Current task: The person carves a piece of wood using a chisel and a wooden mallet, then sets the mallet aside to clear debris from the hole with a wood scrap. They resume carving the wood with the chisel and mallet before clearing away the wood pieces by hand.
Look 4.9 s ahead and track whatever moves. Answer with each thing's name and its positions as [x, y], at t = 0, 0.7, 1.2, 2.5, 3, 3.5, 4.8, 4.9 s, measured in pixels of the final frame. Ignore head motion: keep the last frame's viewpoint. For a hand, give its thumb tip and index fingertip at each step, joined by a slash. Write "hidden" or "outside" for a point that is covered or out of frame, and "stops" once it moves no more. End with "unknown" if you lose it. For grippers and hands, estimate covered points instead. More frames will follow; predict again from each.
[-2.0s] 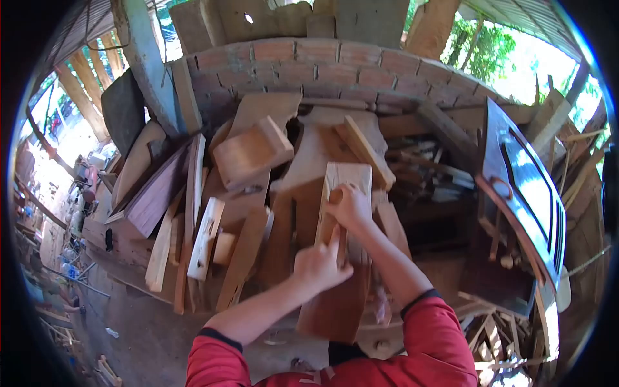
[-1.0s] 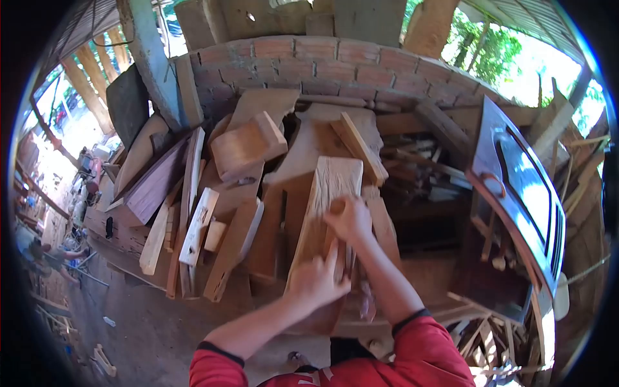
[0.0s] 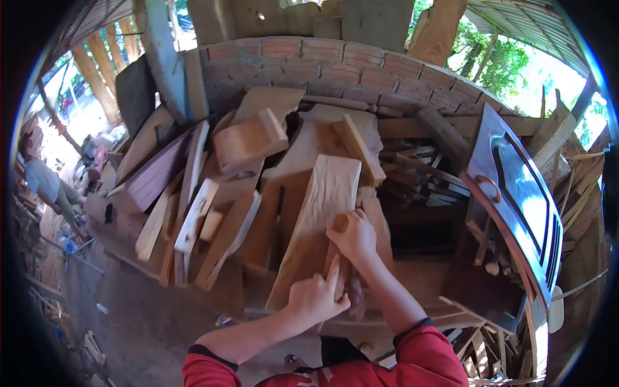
wooden hand plane: [337, 255] [320, 296] [323, 237] [329, 154] [294, 290] [295, 239] [333, 201] [339, 163]
left hand: [345, 299]/[336, 260] [327, 340]/[320, 300] [332, 275]/[324, 237] [324, 177]/[316, 160] [301, 330]/[290, 292] [305, 271]/[294, 234] [344, 230]/[331, 198] [346, 185]/[334, 167]
right hand: [330, 227]/[342, 215] [313, 268]/[328, 252] [316, 210]/[329, 199] [330, 137]/[342, 134] [289, 259]/[304, 245] [293, 206]/[308, 194] [324, 176]/[334, 170] [333, 144]/[341, 141]

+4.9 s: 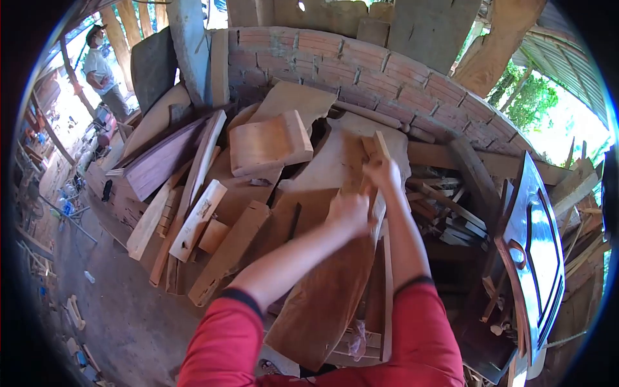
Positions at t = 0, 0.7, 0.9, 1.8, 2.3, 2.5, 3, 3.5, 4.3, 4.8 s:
wooden hand plane: [368, 192] [318, 367] [349, 309] [304, 378] [369, 195] [367, 198] [282, 372] [361, 176] [273, 347] [364, 162]
left hand: [372, 221]/[362, 196] outside/[318, 370] [347, 349]/[348, 309] outside/[298, 380] [378, 214]/[362, 203] [370, 226]/[362, 197] outside/[278, 374] [365, 191]/[356, 179] [275, 383]/[270, 349] [365, 172]/[354, 165]
right hand: [365, 168]/[373, 165] [319, 337]/[339, 327] [347, 273]/[366, 265] [303, 348]/[325, 338] [360, 158]/[373, 161] [361, 169]/[377, 169] [281, 342]/[302, 335] [360, 149]/[372, 146] [272, 314]/[290, 306] [355, 131]/[366, 134]

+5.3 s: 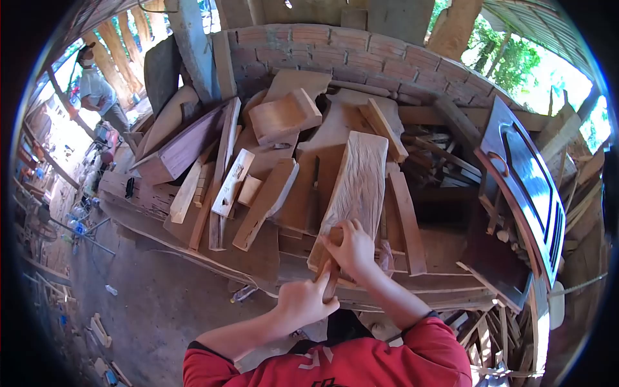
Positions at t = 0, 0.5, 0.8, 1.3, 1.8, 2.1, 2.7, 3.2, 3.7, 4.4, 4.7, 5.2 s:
wooden hand plane: [330, 265] [367, 134] [368, 134] [351, 252] [380, 131] [378, 192] [375, 188] [376, 158] [344, 269] [364, 145] [337, 249] [349, 175]
left hand: [335, 300]/[327, 263] [370, 146]/[361, 136] [375, 153]/[363, 144] [355, 286]/[350, 252] [387, 139]/[372, 134] [386, 221]/[375, 190] [383, 211]/[373, 190] [382, 183]/[374, 158] [349, 304]/[341, 269] [369, 162]/[358, 150] [340, 283]/[331, 250] [355, 190]/[344, 174]
right hand: [325, 238]/[340, 228] [363, 114]/[373, 118] [360, 117]/[370, 112] [347, 225]/[358, 216] [372, 112]/[383, 115] [371, 168]/[385, 161] [371, 165]/[380, 161] [371, 137]/[380, 136] [340, 240]/[354, 232] [358, 123]/[365, 122] [329, 219]/[342, 210] [343, 150]/[352, 148]

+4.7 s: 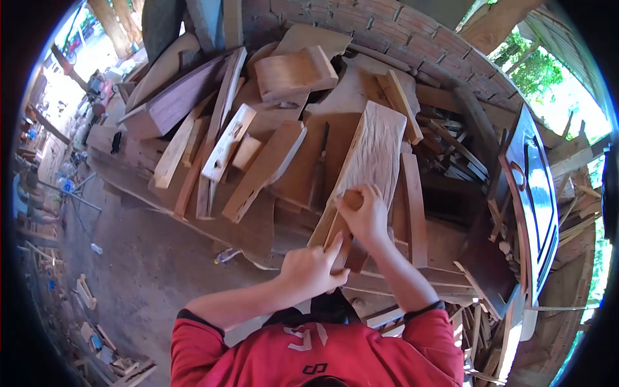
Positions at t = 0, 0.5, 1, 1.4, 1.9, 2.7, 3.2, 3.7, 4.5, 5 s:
wooden hand plane: [343, 236] [364, 151] [357, 187] [347, 252] [392, 108] [361, 232] [400, 94] [364, 247] [407, 129] [370, 266]
left hand: [344, 276]/[338, 237] [370, 171]/[359, 150] [362, 223]/[357, 190] [349, 294]/[344, 256] [400, 124]/[390, 109] [364, 271]/[358, 234] [408, 110]/[395, 99] [371, 282]/[363, 252] [414, 152]/[401, 140] [372, 305]/[368, 273]
right hand: [339, 200]/[354, 192] [359, 122]/[369, 121] [356, 157]/[367, 151] [344, 219]/[357, 211] [387, 85]/[394, 86] [360, 196]/[370, 193] [397, 71]/[416, 74] [360, 210]/[369, 203] [408, 105]/[411, 108] [372, 230]/[383, 226]

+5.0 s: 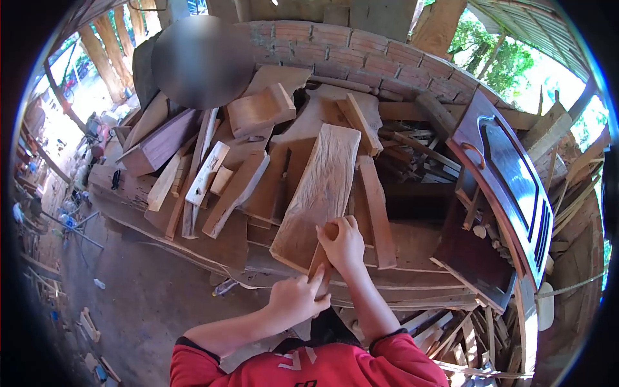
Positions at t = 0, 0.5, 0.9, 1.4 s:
wooden hand plane: [322, 261] [353, 123] [330, 172] [311, 227]
left hand: [328, 299]/[321, 268] [357, 133]/[347, 128] [337, 196]/[329, 173] [315, 264]/[310, 233]
right hand: [320, 228]/[332, 225] [352, 104]/[358, 108] [328, 148]/[335, 147] [310, 199]/[320, 197]

